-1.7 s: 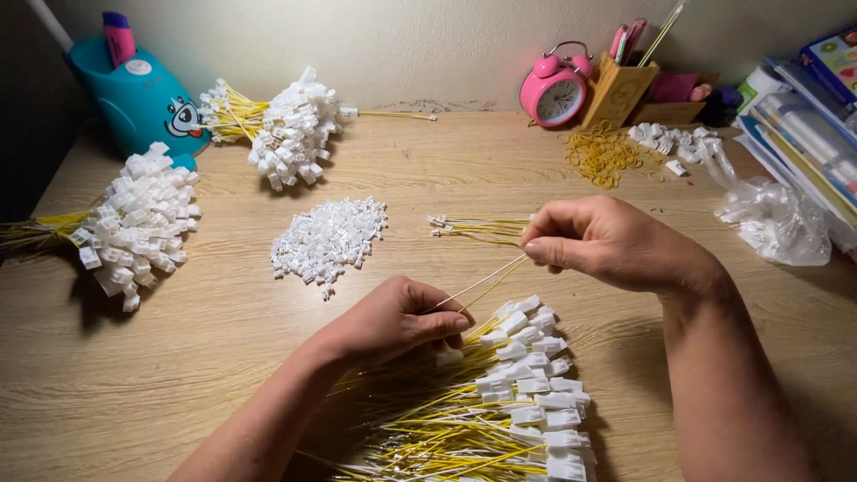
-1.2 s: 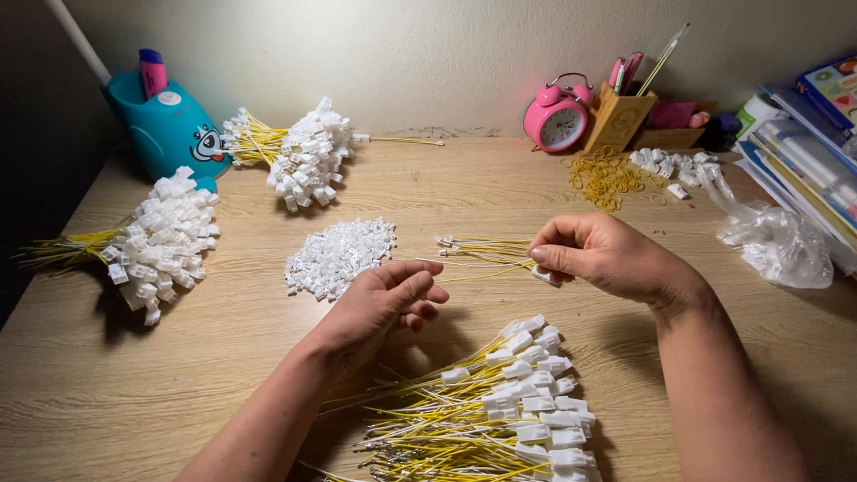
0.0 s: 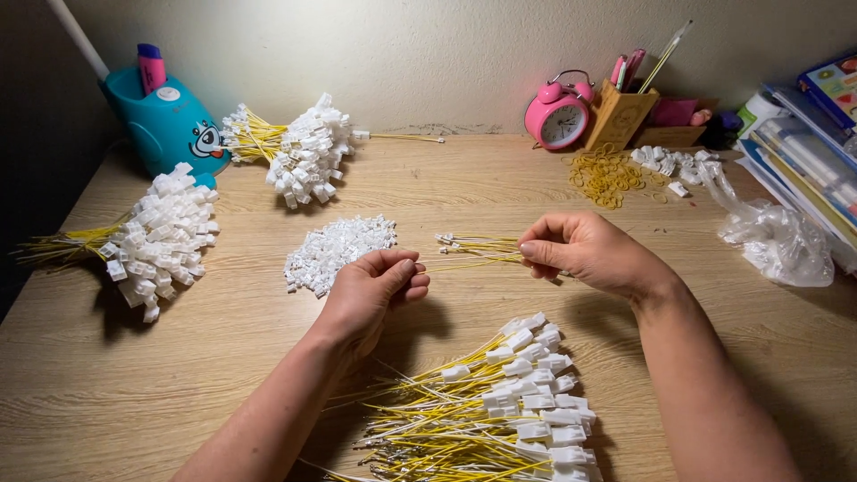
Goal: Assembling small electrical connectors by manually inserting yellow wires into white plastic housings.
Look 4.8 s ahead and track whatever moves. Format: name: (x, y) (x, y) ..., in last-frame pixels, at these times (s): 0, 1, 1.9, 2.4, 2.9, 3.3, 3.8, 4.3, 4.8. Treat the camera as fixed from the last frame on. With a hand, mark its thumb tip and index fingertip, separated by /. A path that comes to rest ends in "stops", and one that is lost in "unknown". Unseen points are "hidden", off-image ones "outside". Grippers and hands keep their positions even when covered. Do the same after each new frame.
yellow and white wire pair with white plug: (487, 262) (464, 293) (474, 296) (474, 293) (479, 297) (489, 303) (490, 305) (487, 303) (478, 278)
tiny white connector housing: hidden hidden hidden (422, 259) (426, 265) (436, 276) (441, 283) (444, 285) (431, 267)
left hand: (411, 262)/(416, 258) (406, 260)/(408, 247) (398, 249)/(394, 246) (420, 264)/(418, 253) (424, 271)/(424, 251) (435, 282)/(430, 256) (442, 291)/(435, 261) (444, 290)/(435, 260) (427, 269)/(417, 249)
right hand: (521, 253)/(521, 254) (442, 279)/(437, 278) (451, 272)/(445, 275) (452, 267)/(447, 275) (459, 273)/(459, 282) (462, 283)/(465, 290) (462, 283)/(463, 289) (456, 285)/(459, 288) (452, 284)/(453, 284)

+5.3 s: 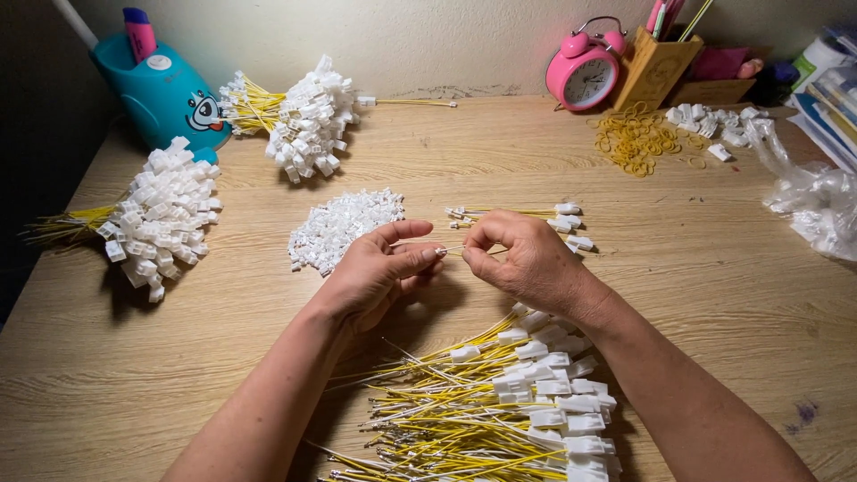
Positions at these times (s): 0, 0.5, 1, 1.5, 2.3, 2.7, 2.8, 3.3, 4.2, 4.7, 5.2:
yellow and white wire pair with white plug: (497, 253) (502, 255) (501, 254) (500, 254) (499, 262) (498, 264) (501, 259) (524, 256) stops
yellow and white wire pair with white plug: hidden hidden hidden hidden hidden hidden hidden hidden (504, 325) (507, 296) (477, 281)
tiny white connector housing: (441, 252) (443, 256) (443, 256) (446, 257) (450, 260) (451, 262) (450, 257) (459, 238) stops
left hand: (433, 252)/(427, 230) (436, 257)/(430, 232) (438, 258)/(432, 234) (439, 258)/(431, 233) (448, 262)/(441, 232) (449, 264)/(444, 232) (446, 262)/(441, 229) (464, 280)/(467, 268) (481, 376)/(465, 356) (456, 358)/(446, 345) (403, 264)/(403, 253)
right hand: (466, 255)/(472, 261) (470, 256)/(475, 264) (470, 255)/(475, 263) (464, 255)/(470, 262) (464, 271)/(466, 271) (464, 270)/(465, 268) (465, 264)/(463, 263) (510, 292)/(507, 293) (524, 311)/(542, 313) (545, 241)/(544, 249) (514, 281)/(516, 290)

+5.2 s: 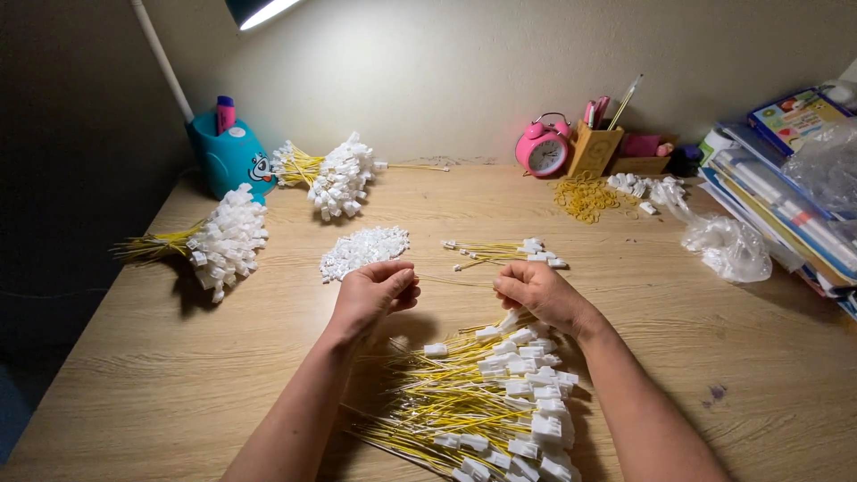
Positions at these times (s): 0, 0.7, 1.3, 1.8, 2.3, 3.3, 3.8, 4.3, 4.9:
yellow and white wire pair with white plug: (465, 284) (460, 285) (489, 302) (477, 265) (470, 273) stops
left hand: (411, 270)/(410, 264) (405, 265)/(410, 261) (386, 276)/(383, 266) (405, 268)/(404, 262) (415, 251)/(420, 242) (422, 251)/(428, 250) stops
right hand: (492, 283)/(494, 290) (428, 277)/(430, 283) (459, 287)/(460, 298) (451, 252)/(450, 257) (443, 263)/(444, 265) (449, 259)/(449, 260) (448, 262)/(450, 266) (446, 262)/(449, 268) (448, 267)/(452, 275)

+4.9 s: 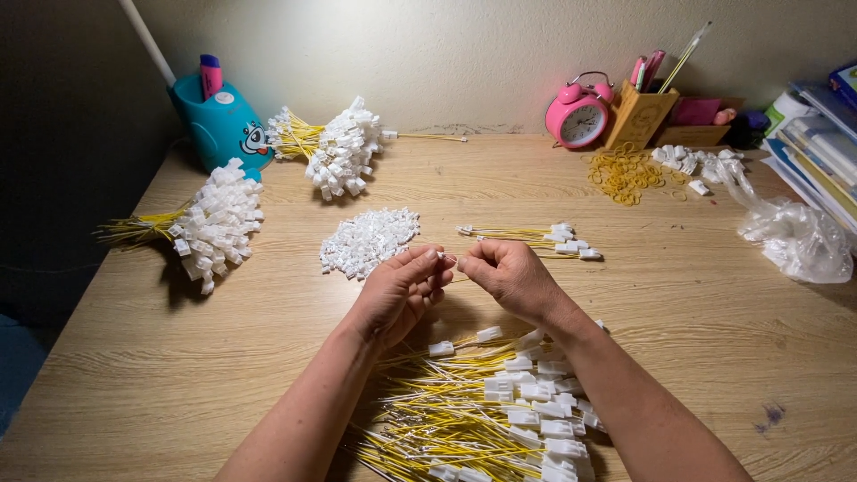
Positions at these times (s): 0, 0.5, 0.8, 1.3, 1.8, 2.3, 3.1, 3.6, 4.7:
right hand: (461, 266)/(466, 275) (459, 266)/(463, 274) (457, 264)/(457, 264) (463, 263)/(464, 265) (460, 265)/(460, 265) (463, 253)/(461, 252) (464, 259)/(474, 264) (465, 259)/(473, 263) (459, 263)/(467, 264)

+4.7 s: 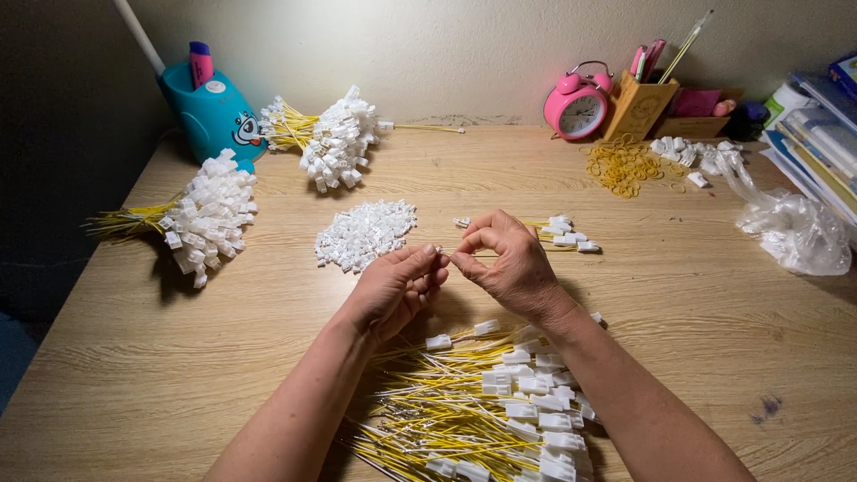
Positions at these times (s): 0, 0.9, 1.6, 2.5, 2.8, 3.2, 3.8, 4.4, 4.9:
yellow and white wire pair with white plug: (487, 256) (497, 242) stops
yellow and white wire pair with white plug: (398, 351) (398, 351) (415, 324) (463, 253) (463, 253) (466, 249) (469, 247) (462, 283) (469, 278)
tiny white connector housing: (439, 249) (448, 233) stops
left hand: (434, 247)/(440, 254) (435, 251)/(431, 239) (430, 244)/(438, 245) (414, 246)/(419, 254) (415, 249)/(417, 247) (418, 245)/(425, 260) (420, 250)/(423, 260) (423, 269)/(425, 274) (430, 270)/(430, 272)
right hand: (456, 255)/(465, 256) (479, 270)/(469, 243) (458, 320)/(462, 313) (519, 259)/(520, 249) (523, 255)/(522, 245) (523, 247)/(523, 235) (525, 247)/(525, 234) (506, 295)/(512, 285) (436, 269)/(432, 272)

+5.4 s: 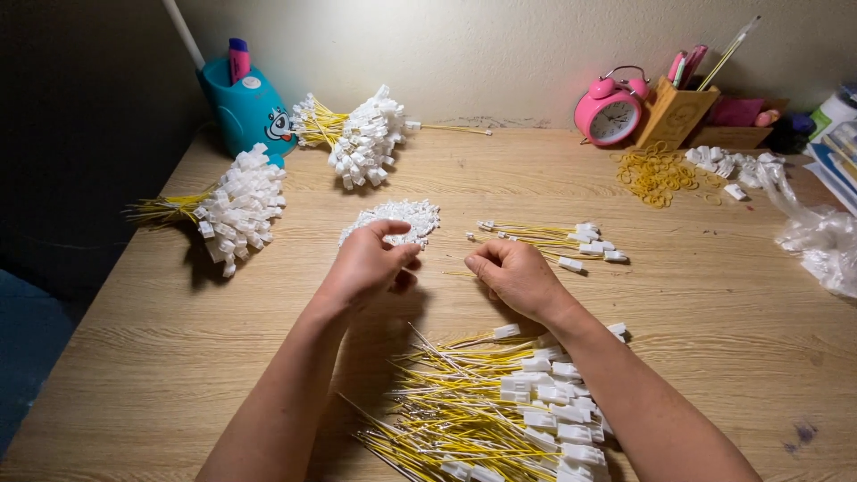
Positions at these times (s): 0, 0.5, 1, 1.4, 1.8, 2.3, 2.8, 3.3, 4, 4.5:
yellow and white wire pair with white plug: (509, 281) (500, 278) (509, 268) (510, 270) (511, 275) (517, 274) (516, 276) (514, 277) (512, 277) (511, 264)
tiny white connector housing: hidden hidden hidden (451, 248) (452, 253) (457, 258) (462, 262) (467, 264) (464, 265) (459, 256)
left hand: (422, 248)/(411, 235) (427, 242)/(429, 241) (441, 238)/(441, 232) (447, 250)/(449, 242) (448, 253)/(450, 242) (454, 257)/(451, 241) (460, 260)/(455, 244) (466, 264)/(461, 247) (464, 263)/(456, 246) (454, 257)/(450, 241)
right hand: (471, 265)/(468, 269) (469, 267)/(466, 265) (478, 257)/(476, 256) (480, 256)/(476, 260) (479, 261)/(477, 268) (483, 266)/(483, 271) (485, 268)/(485, 272) (482, 268)/(480, 269) (478, 269)/(476, 268) (479, 249)/(474, 253)

